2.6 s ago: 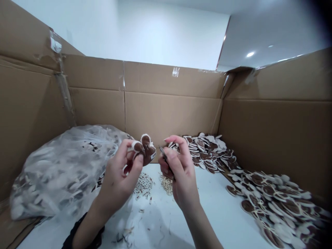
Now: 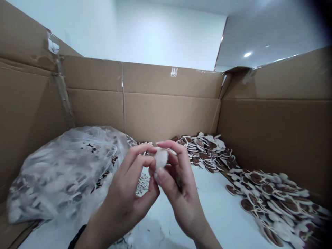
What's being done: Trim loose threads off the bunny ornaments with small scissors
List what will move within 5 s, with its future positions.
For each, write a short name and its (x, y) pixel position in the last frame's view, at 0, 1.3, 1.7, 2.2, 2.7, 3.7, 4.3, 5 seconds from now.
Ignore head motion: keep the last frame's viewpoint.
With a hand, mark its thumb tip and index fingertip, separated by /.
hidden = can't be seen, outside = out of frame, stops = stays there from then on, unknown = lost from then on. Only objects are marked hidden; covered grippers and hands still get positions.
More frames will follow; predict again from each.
brown and white plush bunny ornament: (160, 160) (163, 161) (151, 159) (144, 150) (149, 156) (148, 180) (146, 166) (145, 183)
small black thread scissors: (178, 183) (185, 160) (172, 157) (166, 165) (169, 162) hidden (166, 161) (169, 170)
left hand: (149, 171)/(158, 172) (159, 169)/(148, 165) (145, 156)/(147, 174) (141, 159)/(146, 170) (138, 153)/(139, 173) (149, 162)/(147, 176) (135, 145)/(136, 163) (140, 160)/(144, 173)
right hand: (156, 168)/(159, 150) (172, 149)/(173, 156) (160, 151)/(153, 157) (151, 155)/(150, 166) (155, 151)/(158, 168) (148, 154)/(156, 168) (151, 153)/(151, 168) (151, 161)/(153, 183)

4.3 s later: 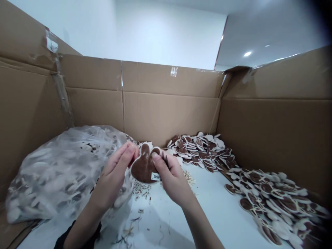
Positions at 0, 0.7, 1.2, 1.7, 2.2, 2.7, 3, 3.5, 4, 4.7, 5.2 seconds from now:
brown and white plush bunny ornament: (145, 166) (144, 183) (142, 180) (145, 185) (142, 184) (143, 184) (144, 184) (144, 185) (143, 184) (142, 183) (146, 185)
small black thread scissors: (165, 160) (168, 170) (164, 182) (169, 180) (163, 183) (163, 181) (167, 182) (168, 184) (168, 187) (163, 187) (170, 184)
left hand: (135, 145)/(136, 163) (139, 159)/(144, 173) (147, 160)/(141, 180) (145, 161)/(144, 183) (145, 161)/(142, 185) (142, 161)/(144, 182) (145, 164)/(146, 184) (144, 165)/(146, 184) (141, 165)/(145, 182) (141, 164)/(141, 187) (142, 163)/(142, 185)
right hand: (150, 153)/(151, 168) (151, 161)/(153, 182) (144, 175)/(152, 185) (150, 179)/(156, 190) (142, 176)/(152, 190) (142, 178)/(150, 188) (146, 181)/(154, 190) (147, 182)/(155, 190) (146, 185)/(156, 192) (143, 182)/(156, 190) (147, 177)/(158, 189)

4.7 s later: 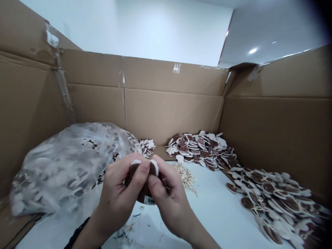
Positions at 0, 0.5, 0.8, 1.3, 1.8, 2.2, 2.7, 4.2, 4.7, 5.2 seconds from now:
brown and white plush bunny ornament: (144, 181) (148, 183) (142, 183) (139, 181) (139, 181) (139, 170) (133, 164) (186, 134) hidden hidden
small black thread scissors: (166, 185) (174, 182) (165, 188) (164, 177) (165, 182) (167, 171) (169, 171) hidden hidden outside
left hand: (144, 162)/(144, 184) (145, 160)/(144, 183) (145, 157)/(140, 181) (141, 156)/(137, 182) (142, 156)/(136, 183) (139, 152)/(137, 173) (134, 149)/(137, 165) (115, 131)/(123, 142) unknown
right hand: (145, 180)/(159, 188) (149, 175)/(160, 187) (142, 184)/(156, 188) (146, 180)/(147, 189) (146, 181)/(149, 187) (147, 160)/(152, 173) (153, 164)/(158, 172) (191, 146)/(189, 142) unknown

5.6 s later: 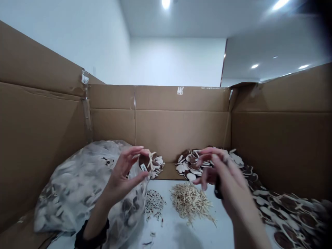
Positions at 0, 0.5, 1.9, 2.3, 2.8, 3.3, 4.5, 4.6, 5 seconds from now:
small black thread scissors: (220, 180) (178, 174) (177, 174) (174, 183) (179, 180) (177, 182) (173, 183) (175, 180) (169, 184)
brown and white plush bunny ornament with bow: (148, 163) (150, 161) (153, 162) (155, 161) (155, 162) (153, 163) stops
small white Smile label: (144, 168) (148, 170) (157, 171) (161, 169) (165, 168) hidden hidden (157, 171) (158, 169)
left hand: (147, 170)/(142, 148) (149, 173)/(137, 157) (151, 163)/(148, 148) (153, 164)/(149, 148) (156, 165)/(157, 158) (152, 165)/(154, 180) (155, 170)/(154, 177) (154, 167)/(154, 175) (150, 163)/(152, 176)
right hand: (210, 154)/(201, 155) (167, 170)/(159, 176) (165, 165)/(163, 181) (157, 175)/(164, 178) (165, 168)/(166, 174) (163, 173)/(164, 180) (159, 173)/(159, 182) (163, 169)/(158, 178) (154, 177)/(163, 179)

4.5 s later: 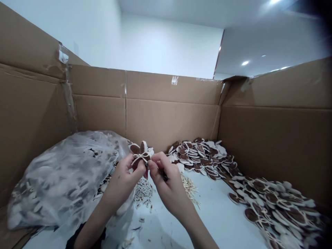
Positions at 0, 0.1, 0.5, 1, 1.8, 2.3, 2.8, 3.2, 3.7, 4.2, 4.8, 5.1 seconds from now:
small black thread scissors: (163, 174) (166, 171) (160, 174) (160, 169) (167, 176) (185, 187) (200, 172) (174, 185) (174, 191) (189, 199) (193, 201) (178, 216)
brown and white plush bunny ornament with bow: (141, 156) (141, 154) (143, 153) (144, 153) (147, 156) (152, 172) (147, 175) (148, 165) (151, 168) (156, 176) (155, 178) (129, 152)
small white Smile label: hidden (148, 162) (149, 160) hidden hidden (156, 192) (154, 196) hidden hidden hidden hidden (235, 193)
left hand: (146, 160)/(144, 167) (145, 158)/(144, 166) (141, 154)/(142, 167) (142, 155)/(144, 173) (152, 160)/(150, 173) (155, 175)/(154, 187) (152, 171)/(150, 190) (152, 164)/(160, 175) (157, 170)/(154, 187) (154, 177)/(156, 198) (155, 177)/(147, 216) (128, 153)/(129, 168)
right hand: (149, 163)/(149, 173) (153, 160)/(148, 169) (144, 168)/(154, 170) (149, 165)/(157, 167) (154, 163)/(155, 177) (164, 175)/(166, 193) (185, 157)/(188, 179) (142, 187)/(169, 187) (154, 177)/(164, 196) (161, 188)/(175, 209) (160, 190)/(170, 216) (212, 183)/(212, 215)

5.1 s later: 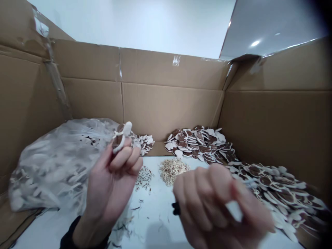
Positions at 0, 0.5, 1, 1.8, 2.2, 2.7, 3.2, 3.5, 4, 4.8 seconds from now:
small black thread scissors: (177, 208) (152, 150) (166, 153) (170, 157) (163, 157) (166, 155) (164, 155) (165, 152) (168, 151) (167, 155)
brown and white plush bunny ornament with bow: (121, 138) (118, 132) (143, 137) (149, 143) (143, 138) (142, 141) (144, 142) (147, 140) (147, 139) (144, 145)
left hand: (121, 139)/(120, 155) (114, 129)/(124, 151) (140, 139)/(144, 131) (148, 148)/(152, 160) (144, 146)/(150, 151) (143, 147)/(151, 151) (148, 151)/(147, 158) (153, 154)/(153, 155) (149, 150)/(145, 150) (142, 149)/(145, 162)
right hand: (221, 173)/(216, 206) (142, 149)/(147, 153) (151, 141)/(147, 145) (157, 140)/(152, 158) (147, 149)/(143, 157) (150, 142)/(154, 158) (150, 145)/(149, 154) (152, 142)/(153, 153) (153, 142)/(157, 155) (149, 147)/(155, 160)

